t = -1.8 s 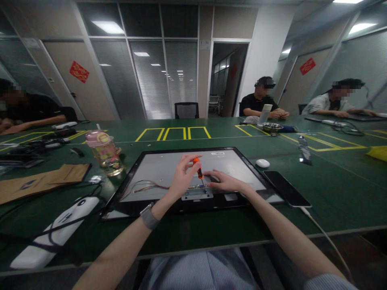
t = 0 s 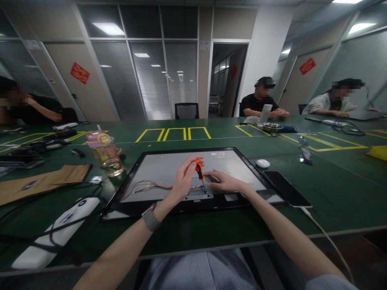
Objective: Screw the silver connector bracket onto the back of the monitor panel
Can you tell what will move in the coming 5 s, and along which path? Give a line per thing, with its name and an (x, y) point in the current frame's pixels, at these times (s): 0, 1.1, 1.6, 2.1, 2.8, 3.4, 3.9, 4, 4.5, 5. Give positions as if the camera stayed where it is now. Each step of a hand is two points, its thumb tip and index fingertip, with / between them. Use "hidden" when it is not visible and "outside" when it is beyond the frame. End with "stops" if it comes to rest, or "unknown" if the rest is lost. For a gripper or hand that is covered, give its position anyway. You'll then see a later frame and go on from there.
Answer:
orange and black screwdriver: (200, 173) (199, 174) (200, 174) (201, 175) (200, 173) (201, 172) (201, 172) (197, 170) (186, 167) (188, 169)
left hand: (195, 163)/(203, 158) (201, 166)/(203, 159) (202, 166)/(204, 158) (202, 168)/(206, 161) (200, 165)/(203, 156) (198, 166)/(203, 153) (202, 166)/(201, 151) (198, 163)/(192, 146) (192, 160)/(189, 151) (194, 162)/(192, 154)

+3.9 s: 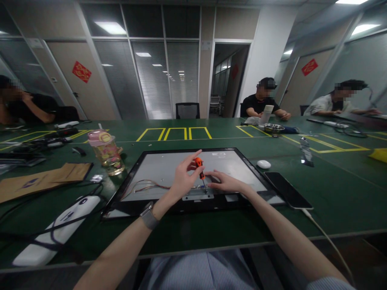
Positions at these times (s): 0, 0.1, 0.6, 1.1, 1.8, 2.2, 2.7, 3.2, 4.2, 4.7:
orange and black screwdriver: (201, 172) (198, 170) (187, 167) (189, 169) (189, 169) (189, 169) (194, 171) (188, 171) (181, 171) (180, 171)
left hand: (202, 166)/(202, 151) (199, 163)/(193, 146) (193, 160)/(190, 151) (195, 162)/(193, 154) (195, 161)/(192, 153) (195, 162)/(193, 154) (200, 169)/(199, 161) (192, 158)/(196, 158) (176, 159)/(183, 154) (175, 162)/(181, 154)

